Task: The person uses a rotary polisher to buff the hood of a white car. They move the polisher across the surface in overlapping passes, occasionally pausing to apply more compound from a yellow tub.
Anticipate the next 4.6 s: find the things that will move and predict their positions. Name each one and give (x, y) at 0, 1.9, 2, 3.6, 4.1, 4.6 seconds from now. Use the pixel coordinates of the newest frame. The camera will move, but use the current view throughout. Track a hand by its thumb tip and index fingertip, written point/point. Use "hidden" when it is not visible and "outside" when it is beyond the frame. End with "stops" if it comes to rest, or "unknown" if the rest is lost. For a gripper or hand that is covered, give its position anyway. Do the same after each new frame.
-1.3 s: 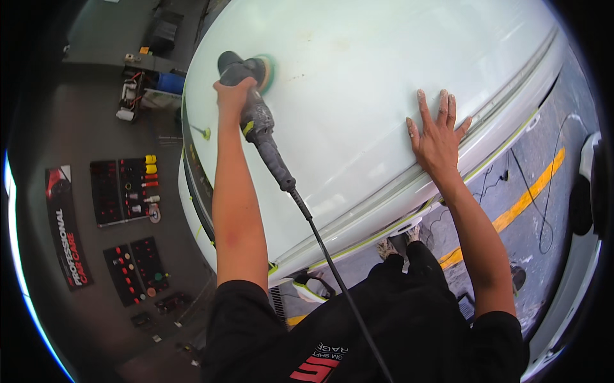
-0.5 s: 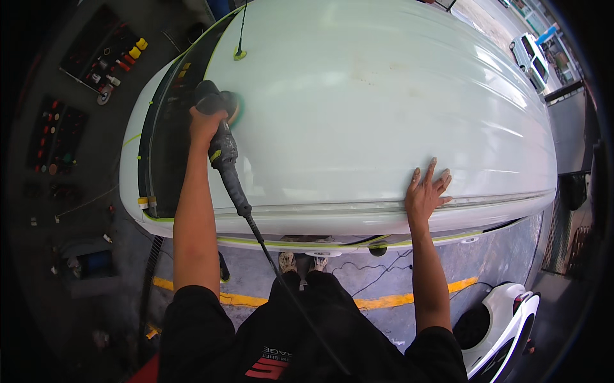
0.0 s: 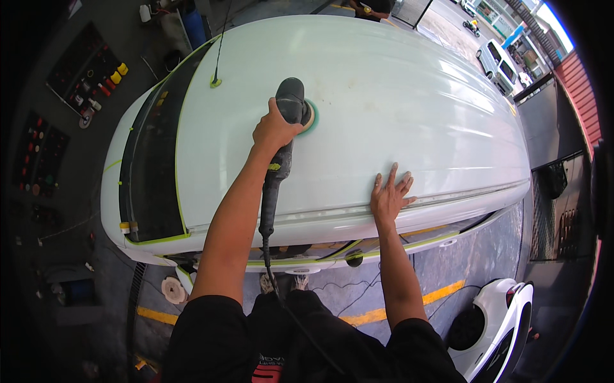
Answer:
black rotary polisher with green pad: (282, 142) (263, 142) (274, 142) (334, 72) (353, 129) (341, 92)
left hand: (296, 130)/(268, 100) (277, 127)/(251, 105) (289, 126)/(263, 102) (286, 212)/(268, 196) stops
right hand: (380, 176)/(397, 164) (378, 176)/(396, 163) (378, 175)/(396, 162) (342, 96)/(352, 75) (359, 176)/(375, 140) (350, 131)/(362, 98)

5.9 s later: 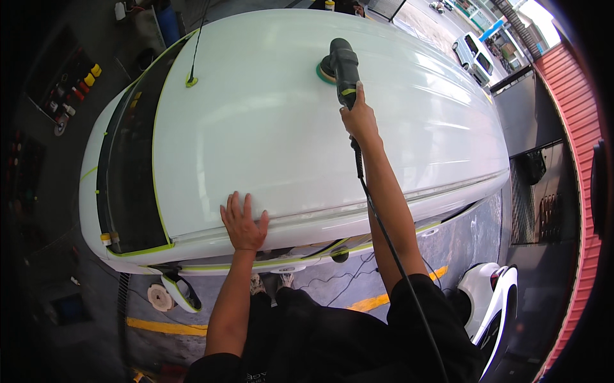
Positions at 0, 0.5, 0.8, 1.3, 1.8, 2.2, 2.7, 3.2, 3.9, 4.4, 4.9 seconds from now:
black rotary polisher with green pad: (347, 79) (262, 82) (286, 94) (379, 104) (337, 107) (383, 116) (323, 117) (307, 141) (363, 140) (249, 152) (275, 163)
left hand: (263, 213)/(247, 196) (265, 213)/(250, 196) (261, 211)/(246, 194) (260, 211)/(246, 195) (262, 210)/(248, 194) (262, 210)/(247, 194) (264, 208)/(248, 193) (260, 208)/(246, 192) (262, 207)/(247, 192) (238, 197)/(225, 188) (286, 158)/(262, 149)
right hand: (343, 111)/(362, 85) (274, 120)/(279, 84) (295, 135)/(303, 98) (370, 141)/(392, 115) (336, 152)/(358, 117) (376, 151)/(399, 125) (321, 162)/(342, 126) (312, 187)/(325, 147) (359, 185)/(381, 153) (264, 201)/(269, 156) (279, 222)/(290, 182)

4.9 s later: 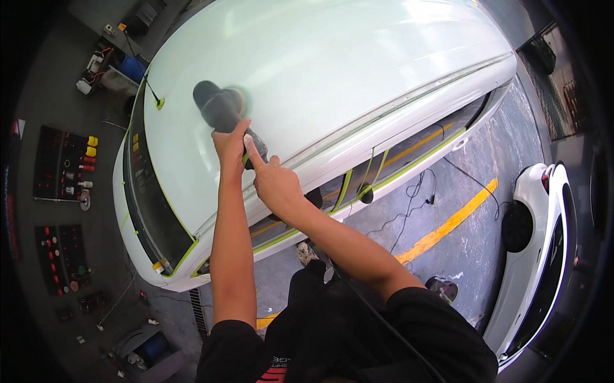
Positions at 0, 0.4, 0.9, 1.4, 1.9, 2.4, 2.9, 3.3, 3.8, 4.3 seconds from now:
black rotary polisher with green pad: (237, 129) (326, 98) (220, 155) (235, 168) (316, 139) (231, 210) (313, 117) (310, 117) (218, 191) (235, 171)
left hand: (246, 121)/(228, 124) (336, 77)/(290, 48) (217, 131)/(180, 132) (234, 142)/(196, 128) (327, 114)/(289, 83) (227, 184)/(190, 172) (334, 91)/(308, 54) (330, 96)/(311, 56) (222, 166)/(194, 136) (244, 147)/(218, 112)
right hand: (261, 179)/(252, 139) (329, 150)/(345, 105) (249, 199)/(233, 159) (336, 124)/(353, 98) (395, 95)/(413, 81) (391, 95)/(411, 81) (389, 95)/(408, 83) (394, 96)/(414, 86) (401, 94)/(421, 84) (400, 94)/(420, 85)

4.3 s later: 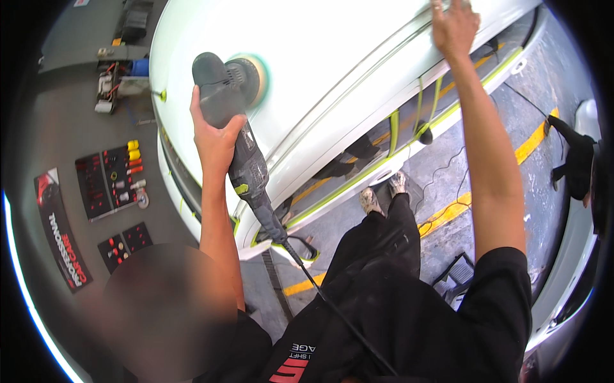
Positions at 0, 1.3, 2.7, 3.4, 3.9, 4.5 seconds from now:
black rotary polisher with green pad: (241, 148) (315, 20) outside outside outside outside
left hand: (241, 117)/(200, 89) outside outside outside outside outside

